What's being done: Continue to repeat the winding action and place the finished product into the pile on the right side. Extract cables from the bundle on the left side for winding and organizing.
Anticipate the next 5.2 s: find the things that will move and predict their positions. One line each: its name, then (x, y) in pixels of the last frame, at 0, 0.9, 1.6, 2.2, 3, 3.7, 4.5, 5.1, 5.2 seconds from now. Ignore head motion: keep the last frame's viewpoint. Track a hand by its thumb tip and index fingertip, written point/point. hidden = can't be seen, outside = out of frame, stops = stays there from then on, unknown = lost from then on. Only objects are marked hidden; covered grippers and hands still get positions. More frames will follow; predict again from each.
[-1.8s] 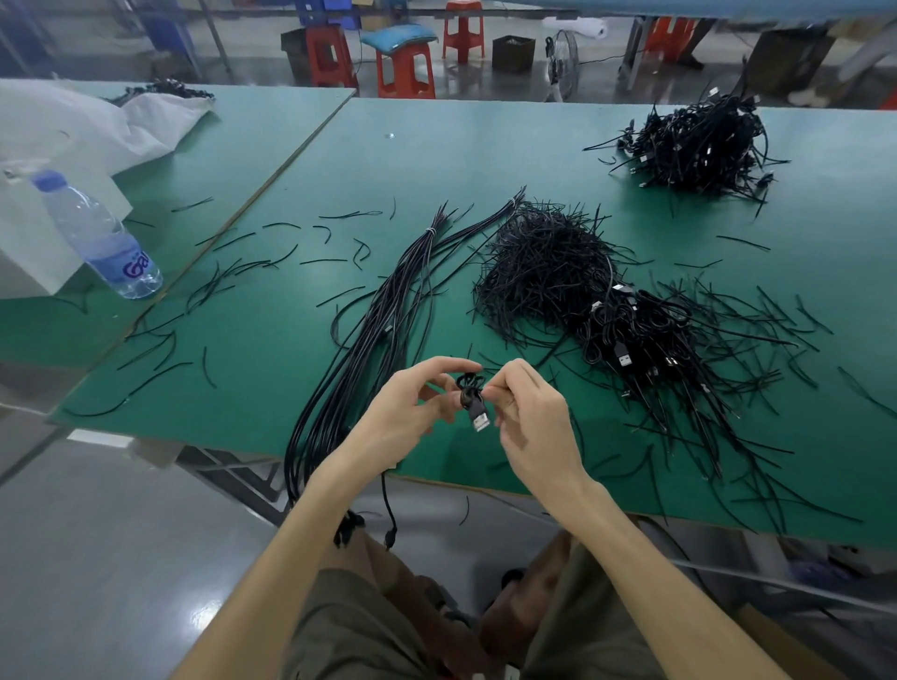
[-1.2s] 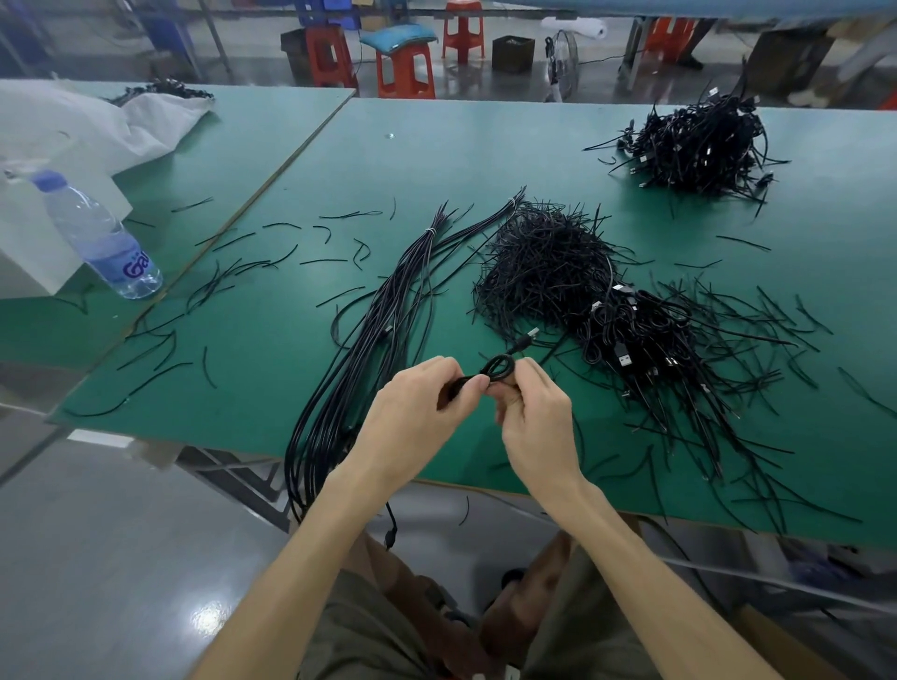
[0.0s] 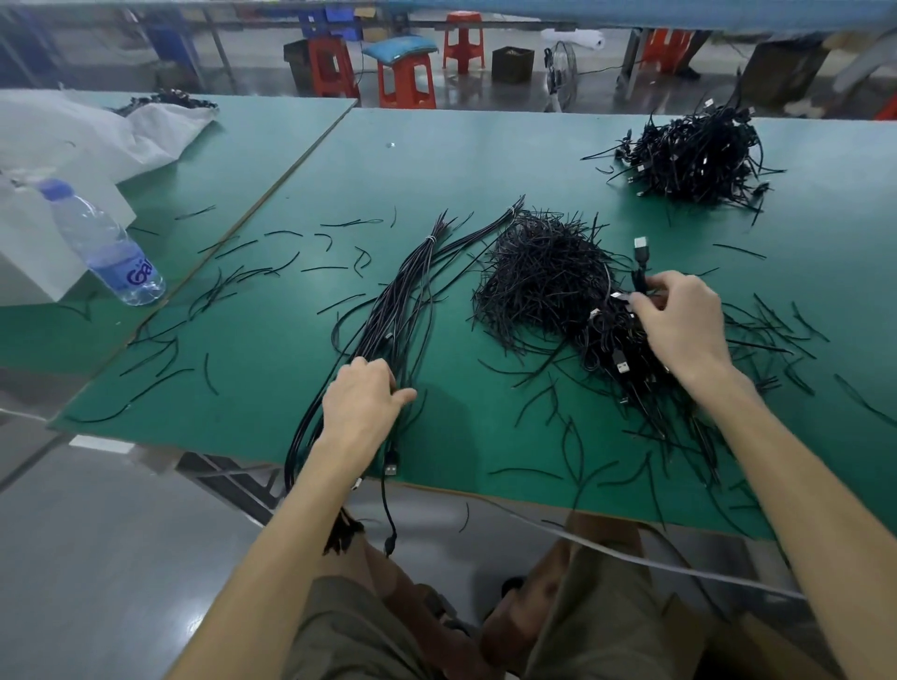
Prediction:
black USB cable: (383, 381) (444, 371) (471, 318) (523, 331) (467, 388) (471, 438) (481, 423) (471, 400) (467, 416)
left hand: (408, 384)/(385, 382) (445, 353)/(444, 358) (399, 322)/(418, 310) (404, 348)/(423, 334) (363, 310)/(399, 309) (424, 387)/(424, 438) (495, 438)/(527, 449) (458, 336)/(516, 340) (429, 313)/(454, 339)
right hand: (633, 295)/(646, 285) (463, 370)/(448, 345) (520, 323)/(494, 338) (604, 335)/(579, 346) (531, 423)/(521, 446) (530, 431)/(524, 458) (507, 406)/(509, 457) (480, 440)/(496, 501) (488, 445)/(518, 502)

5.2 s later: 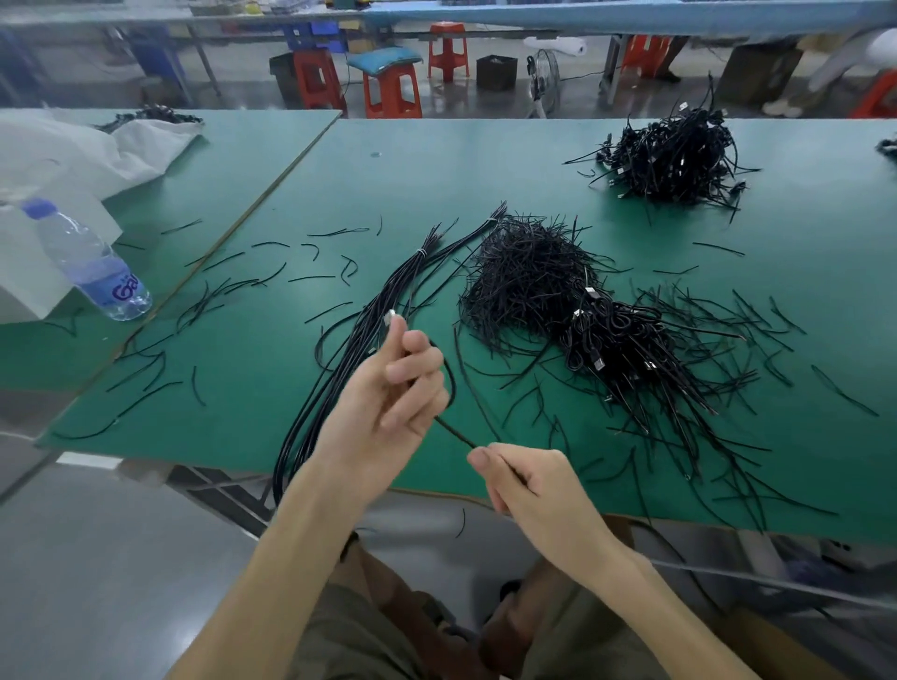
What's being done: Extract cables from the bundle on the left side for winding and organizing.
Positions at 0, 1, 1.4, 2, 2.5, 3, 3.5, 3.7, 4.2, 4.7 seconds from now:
black USB cable: (448, 421) (447, 440) (454, 413) (418, 406) (451, 417) (457, 390) (469, 413) (470, 410) (460, 414) (454, 436)
left hand: (409, 320)/(433, 345) (435, 371)/(443, 415) (460, 393)/(482, 394) (380, 344)/(402, 363) (458, 376)/(474, 408) (466, 402)/(488, 399) (460, 420)/(454, 416) (459, 421)/(447, 417) (440, 409)/(434, 410) (445, 436)/(434, 427)
right hand: (471, 448)/(503, 503) (486, 426)/(508, 454) (468, 391)/(475, 426) (460, 440)/(471, 456) (451, 442)/(446, 392) (446, 422)/(453, 384) (464, 434)/(470, 397) (463, 434)/(464, 415) (453, 431)/(451, 412) (466, 442)/(450, 436)

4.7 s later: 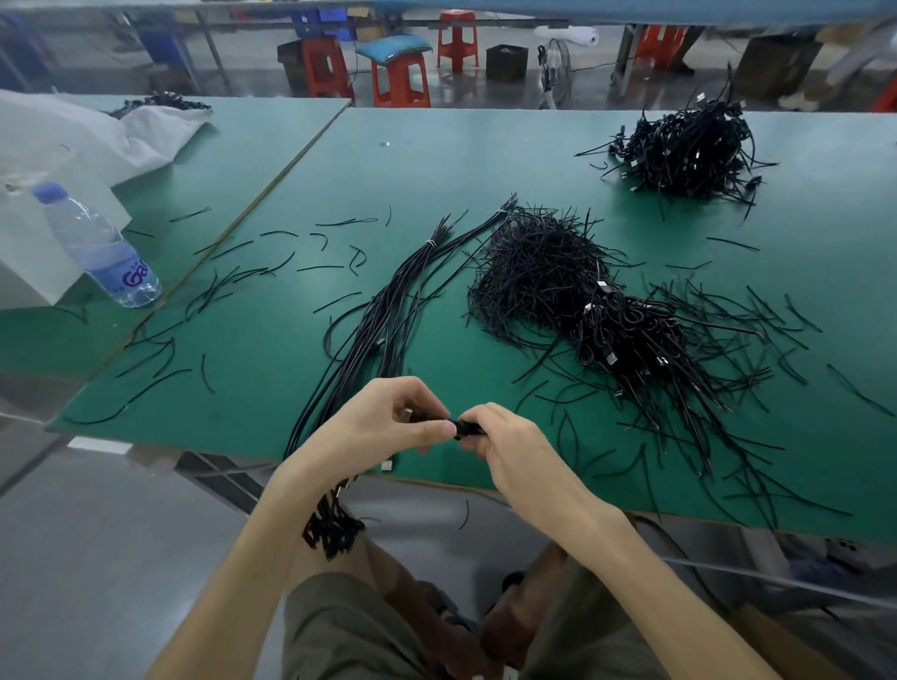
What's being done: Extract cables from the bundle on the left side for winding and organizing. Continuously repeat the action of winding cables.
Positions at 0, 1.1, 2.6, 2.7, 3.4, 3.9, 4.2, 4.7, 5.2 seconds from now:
black USB cable: (464, 428) (467, 438) (429, 380) (431, 381) (434, 383) (437, 379) (476, 389) (490, 391) (495, 400)
black twist tie: hidden hidden hidden hidden (560, 407) (487, 392) (465, 389) (467, 380) hidden
left hand: (456, 426)/(444, 418) (460, 411)/(434, 451) (411, 379)/(421, 414) (415, 379)/(424, 414) (419, 383)/(428, 417) (419, 380)/(431, 413) (458, 385)/(462, 424) (472, 379)/(478, 430) (481, 387)/(475, 430)
right hand: (476, 434)/(460, 428) (462, 443)/(463, 436) (536, 391)/(530, 363) (538, 394)/(531, 369) (534, 398)/(552, 398) (507, 397)/(508, 407) (477, 404)/(488, 405) (481, 401)/(482, 395) (470, 436)/(469, 380)

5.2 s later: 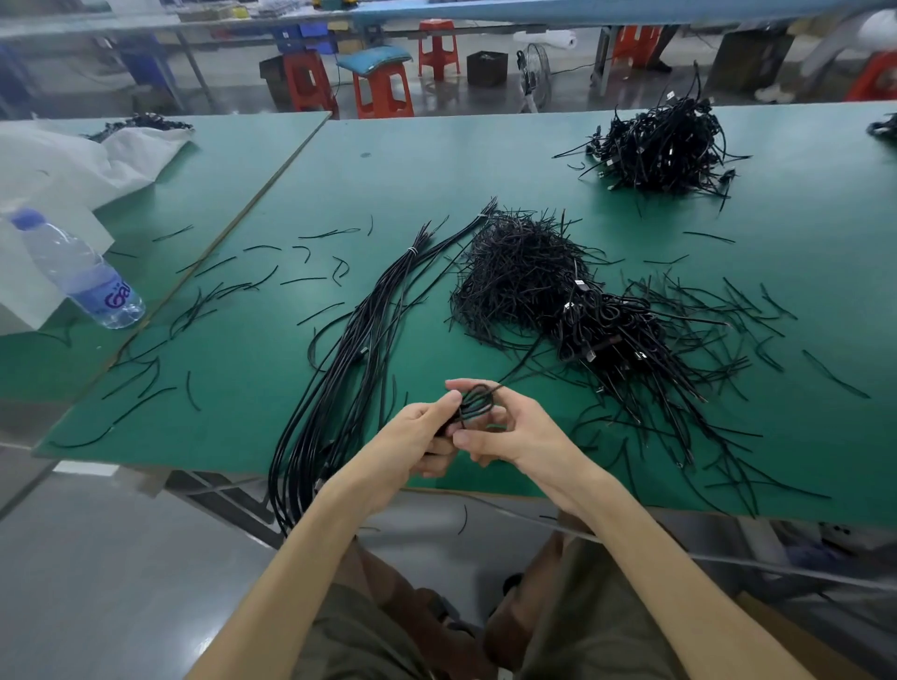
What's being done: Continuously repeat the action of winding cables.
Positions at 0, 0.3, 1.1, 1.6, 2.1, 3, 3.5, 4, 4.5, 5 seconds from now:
black USB cable: (474, 404) (470, 408) (476, 409) (467, 402) (457, 405) (462, 409) (467, 401) (486, 412) (466, 422) (479, 407)
left hand: (459, 391)/(455, 434) (457, 395)/(446, 437) (439, 400)/(451, 421) (470, 404)/(462, 409) (450, 385)/(474, 385) (450, 384)/(430, 446) (473, 387)/(456, 378) (463, 423)/(485, 403) (461, 383)/(453, 460) (454, 397)/(483, 369)
right hand: (450, 441)/(447, 385) (450, 435)/(455, 419) (492, 412)/(491, 419) (494, 418)/(483, 425) (496, 416)/(483, 420) (499, 413)/(488, 421) (498, 412)/(488, 418) (508, 416)/(503, 417) (505, 418)/(492, 418) (514, 420)/(500, 411)

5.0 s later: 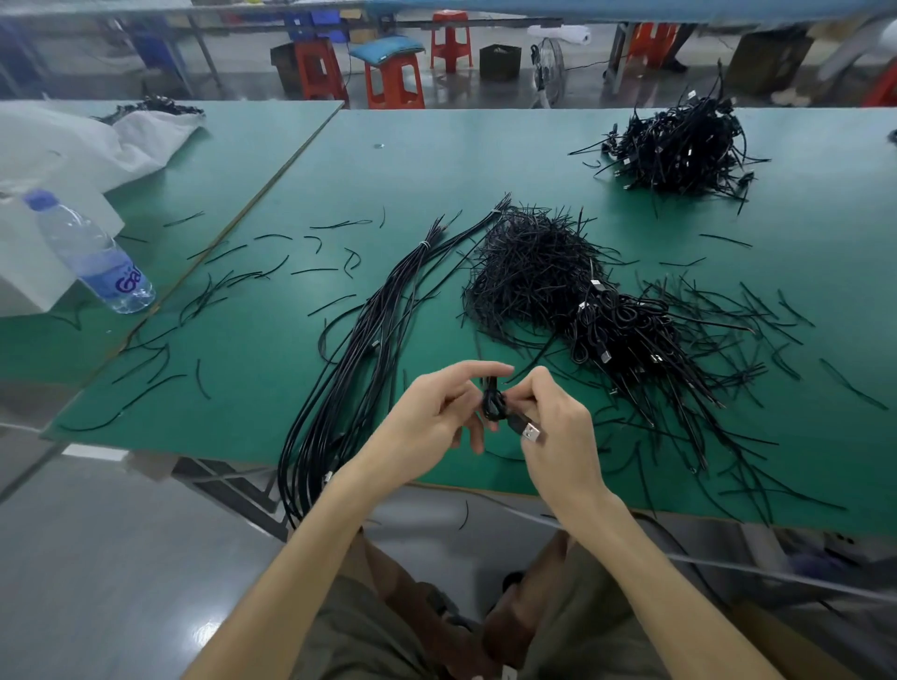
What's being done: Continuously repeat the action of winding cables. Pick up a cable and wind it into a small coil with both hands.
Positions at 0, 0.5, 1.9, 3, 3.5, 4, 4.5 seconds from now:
black USB cable: (495, 404) (479, 414) (612, 295) hidden hidden hidden hidden
black USB cable: hidden hidden (362, 376) (457, 348) (451, 373) (483, 406) (430, 373)
left hand: (470, 394)/(500, 366) (484, 373)/(453, 434) (386, 392)/(364, 390) (454, 356)/(465, 341) (448, 329)/(475, 356) (464, 419)/(483, 420) (398, 327)/(445, 321)
right hand: (528, 418)/(516, 409) (520, 408)/(508, 411) (613, 288)/(618, 296) (472, 378)/(464, 379) (465, 399)/(446, 413) (474, 370)/(489, 404) (454, 386)/(467, 432)

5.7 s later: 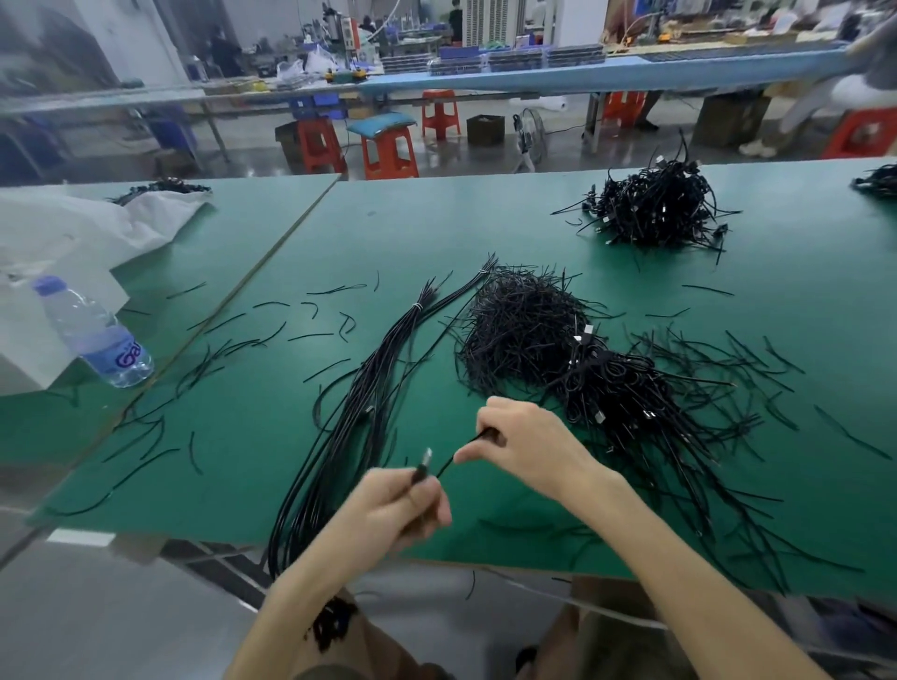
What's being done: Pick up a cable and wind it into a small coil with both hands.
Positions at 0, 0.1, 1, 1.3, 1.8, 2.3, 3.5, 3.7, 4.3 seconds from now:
black USB cable: (443, 468) (434, 466) (418, 449) (419, 442) (441, 463) (425, 459) (439, 477) (446, 485) (446, 496)
left hand: (438, 477)/(444, 521) (434, 487)/(453, 510) (383, 423)/(385, 434) (383, 421)/(395, 434) (414, 434)/(448, 448) (426, 441)/(458, 421) (440, 493)/(452, 496) (452, 500)/(456, 499) (457, 501)/(432, 521)
right hand: (450, 456)/(496, 445) (442, 441)/(487, 448) (441, 468)/(450, 488) (440, 471)/(432, 447) (416, 486)/(431, 466) (428, 482)/(414, 464) (437, 511)/(434, 485) (450, 516)/(442, 496) (482, 496)/(450, 500)

